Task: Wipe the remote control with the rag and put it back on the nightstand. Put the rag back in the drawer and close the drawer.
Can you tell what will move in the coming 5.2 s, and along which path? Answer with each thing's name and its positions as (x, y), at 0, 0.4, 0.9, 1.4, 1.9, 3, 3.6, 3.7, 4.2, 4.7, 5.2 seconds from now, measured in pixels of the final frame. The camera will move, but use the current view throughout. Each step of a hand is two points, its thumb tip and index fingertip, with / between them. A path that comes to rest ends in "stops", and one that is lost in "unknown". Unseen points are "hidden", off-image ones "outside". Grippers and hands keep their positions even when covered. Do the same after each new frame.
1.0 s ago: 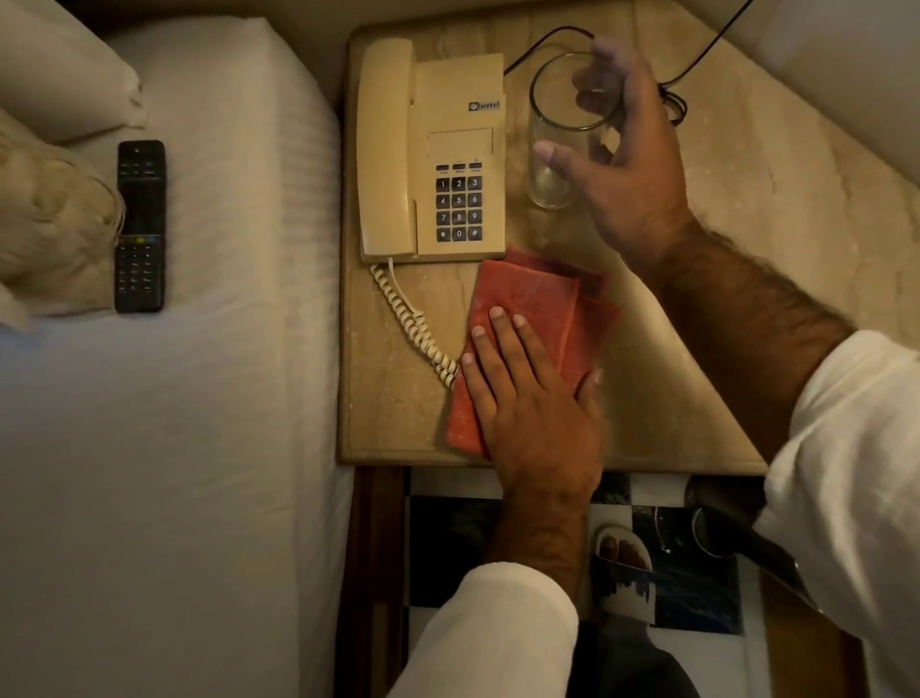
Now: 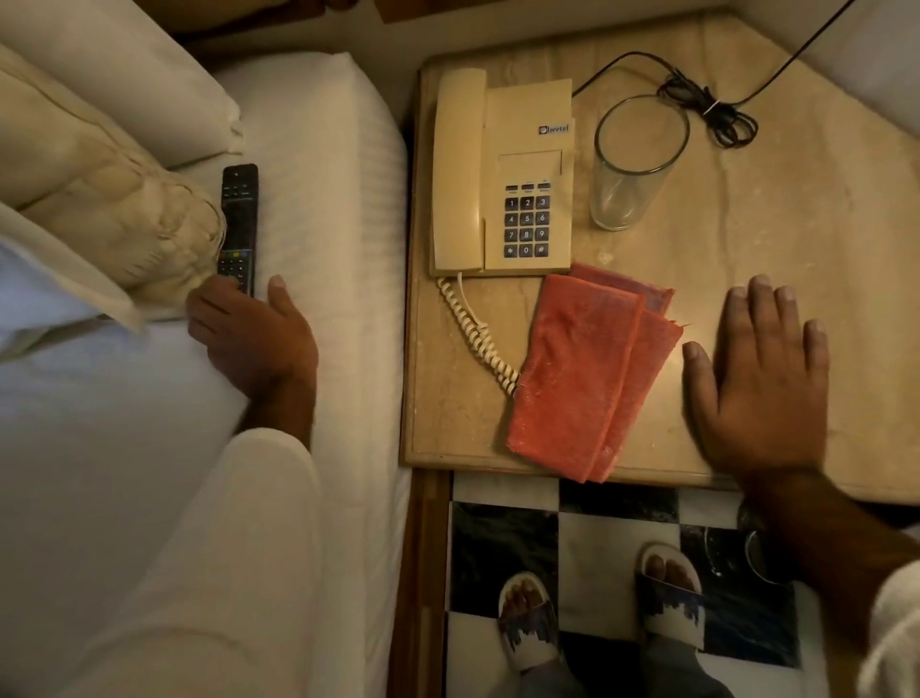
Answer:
red cloth rag: (589, 374) (589, 374) (589, 374) (627, 324) (742, 400) (703, 428) (565, 328) (566, 329) (558, 349) stops
black remote control: (239, 230) (245, 243) (762, 382) (755, 360) (722, 309) (715, 353) (661, 343) (657, 345) stops
left hand: (275, 282)/(225, 288) (263, 281)/(225, 271) (789, 455)/(732, 366) (617, 336)/(596, 274) (741, 437)/(716, 379) (683, 425)/(677, 402) (592, 365)/(557, 315) (591, 367)/(555, 315) (563, 400)/(510, 363) (617, 471)/(604, 463) (604, 485)/(604, 506)
right hand: (702, 345)/(755, 290) (713, 345)/(739, 300) (791, 289)/(740, 268) (775, 290)/(720, 280) (717, 322)/(688, 338) (725, 294)/(695, 299) (657, 278)/(676, 293) (668, 281)/(691, 296) (724, 308)/(760, 272) (716, 326)/(771, 264) (717, 325)/(771, 265)

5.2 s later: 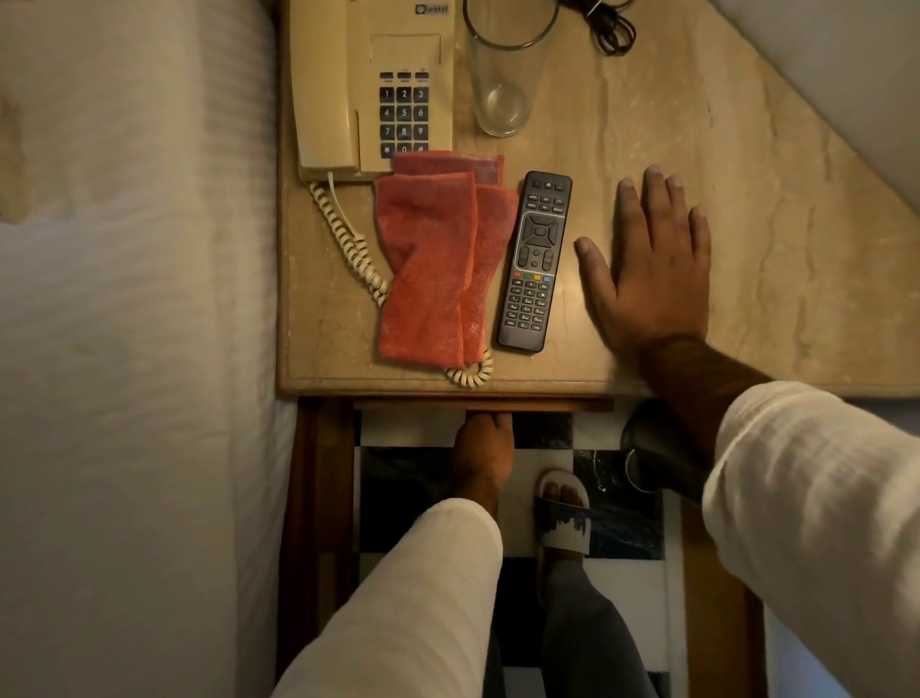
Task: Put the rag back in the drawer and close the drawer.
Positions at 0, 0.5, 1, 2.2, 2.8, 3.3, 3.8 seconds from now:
red cloth rag: (441, 263) (441, 263) (444, 262) (482, 424) (478, 422) (457, 423) hidden
wooden drawer: (483, 404) (484, 449) (484, 449) (484, 449) (484, 449) (480, 449) (486, 398)
left hand: (496, 408)/(497, 430) (519, 500)/(498, 509) (432, 281)/(375, 279) (443, 404)/(427, 376) (439, 400)/(426, 386) (370, 464)/(416, 464) (375, 381)/(428, 383)

